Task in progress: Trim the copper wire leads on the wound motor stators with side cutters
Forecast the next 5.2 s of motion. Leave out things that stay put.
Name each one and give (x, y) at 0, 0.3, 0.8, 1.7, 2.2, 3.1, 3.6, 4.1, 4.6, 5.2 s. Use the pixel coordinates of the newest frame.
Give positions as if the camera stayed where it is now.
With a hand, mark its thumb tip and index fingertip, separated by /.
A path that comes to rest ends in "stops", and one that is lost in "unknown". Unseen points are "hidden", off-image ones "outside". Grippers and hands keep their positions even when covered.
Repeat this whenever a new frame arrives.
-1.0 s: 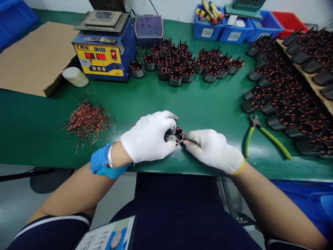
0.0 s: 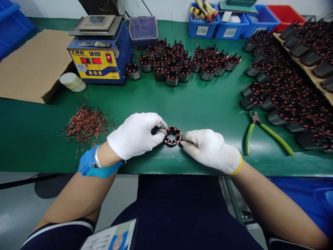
copper-wound motor stator: (172, 137) (173, 136) (177, 140) (177, 138) (175, 138) (175, 140) (176, 140) (175, 134) (180, 125) (179, 131)
left hand: (162, 133)/(166, 131) (150, 112)/(150, 113) (184, 148)/(183, 130) (180, 141)/(179, 136) (178, 141)/(180, 136) (179, 142)/(181, 138) (179, 143)/(180, 139) (171, 122)/(173, 104) (181, 145)/(181, 117) (169, 105)/(182, 132)
right hand: (184, 143)/(184, 145) (185, 143)/(186, 146) (186, 143)/(186, 147) (187, 132)/(185, 128) (179, 140)/(186, 147) (193, 143)/(193, 147) (177, 143)/(184, 149) (184, 136)/(188, 146) (190, 132)/(194, 142) (192, 132)/(195, 144)

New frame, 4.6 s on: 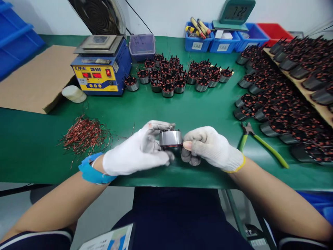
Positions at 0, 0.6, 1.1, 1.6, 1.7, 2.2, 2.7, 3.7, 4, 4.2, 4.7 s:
copper-wound motor stator: (171, 140) (170, 145) (168, 151) (164, 160) (161, 152) (167, 145) (164, 143) (163, 142) (164, 143) (163, 143) (152, 145)
green-handled side cutters: (255, 140) (255, 140) (255, 140) (255, 140) (255, 140) (255, 140) (250, 142) (194, 171) (188, 163) (189, 160) (191, 169)
left hand: (171, 160)/(172, 131) (159, 121)/(174, 145) unknown
right hand: (180, 147)/(185, 156) (182, 146)/(186, 158) (179, 157)/(185, 161) (173, 164)/(175, 164) (175, 161)/(177, 159) (211, 140)/(213, 145) (241, 160)/(265, 140) (194, 188)/(189, 176) (183, 174)/(180, 163) (184, 167)/(181, 162) (149, 166)/(152, 144)

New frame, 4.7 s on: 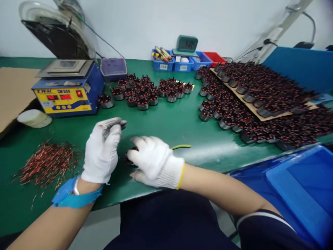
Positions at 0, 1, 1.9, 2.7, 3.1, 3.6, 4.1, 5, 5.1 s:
copper-wound motor stator: (132, 156) (220, 129) stops
copper-wound motor stator: hidden hidden (140, 144) (132, 141) (132, 146) (149, 151) stops
green-handled side cutters: (178, 147) (178, 147) (178, 147) (228, 149) (206, 142) stops
left hand: (119, 127)/(120, 120) (134, 139)/(129, 125) (150, 150)/(141, 129) (149, 146)/(129, 121) (148, 147)/(128, 122) (155, 157)/(147, 129) (149, 161)/(146, 126) (156, 158)/(143, 126) (156, 158)/(143, 126)

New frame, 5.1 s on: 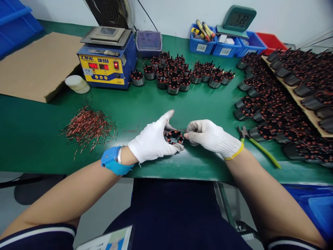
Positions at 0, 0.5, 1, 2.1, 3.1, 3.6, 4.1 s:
copper-wound motor stator: (174, 138) (175, 139) (175, 140) (173, 141) (174, 142) (179, 145) (178, 148)
left hand: (182, 147)/(173, 111) (177, 151)/(176, 115) (177, 152)/(179, 119) (182, 151)/(180, 136) (183, 153)/(182, 136) (185, 153)/(183, 145) (182, 151)/(184, 147)
right hand: (184, 135)/(188, 139) (206, 142)/(211, 132) (189, 130)/(189, 136) (204, 150)/(203, 141) (192, 153)/(189, 154) (192, 137)/(190, 141) (191, 151)/(190, 158)

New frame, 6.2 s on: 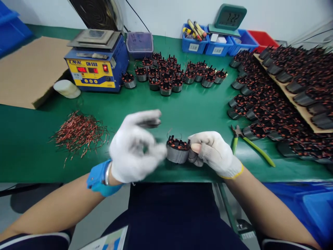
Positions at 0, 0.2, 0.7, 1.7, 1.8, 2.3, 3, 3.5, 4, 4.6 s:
copper-wound motor stator: (178, 150) (174, 151) (171, 149) (175, 152) (172, 149) (163, 145) (162, 139) (160, 139) (148, 146) (238, 106)
green-handled side cutters: (245, 142) (245, 142) (245, 142) (245, 142) (245, 142) (240, 146) (190, 167) (185, 160) (197, 142) (197, 142)
left hand: (169, 142)/(165, 145) (174, 134)/(179, 152) (179, 161)/(179, 149) (178, 162)/(176, 142) (176, 161)/(172, 140) (169, 148)/(167, 142) (168, 138)/(167, 142) (167, 137)/(165, 138) (139, 106)/(144, 103) (160, 126)/(157, 113)
right hand: (189, 146)/(193, 157) (184, 148)/(190, 160) (180, 155)/(190, 164) (203, 154)/(200, 152) (223, 154)/(221, 149) (237, 162)/(246, 139) (189, 180)/(181, 169) (179, 163)/(176, 160) (148, 163)/(153, 144) (224, 111)/(234, 101)

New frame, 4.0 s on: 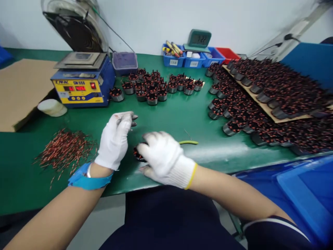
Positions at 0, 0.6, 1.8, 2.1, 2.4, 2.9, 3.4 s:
copper-wound motor stator: (140, 153) (216, 109) (217, 122) stops
copper-wound motor stator: hidden hidden (133, 126) (131, 125) (121, 122) (164, 149) (165, 151)
green-handled side cutters: (185, 143) (185, 143) (198, 147) (206, 140) (163, 142) (206, 133) (206, 133)
left hand: (129, 116)/(133, 113) (149, 132)/(146, 121) (148, 131)/(136, 116) (148, 130)/(132, 114) (141, 124)/(123, 108) (172, 161)/(163, 131) (164, 158)/(163, 126)
right hand: (142, 169)/(145, 150) (204, 114)/(211, 105) (197, 163)/(196, 144) (200, 149)/(201, 137) (165, 157)/(162, 141) (182, 153)/(181, 136) (170, 160)/(176, 157)

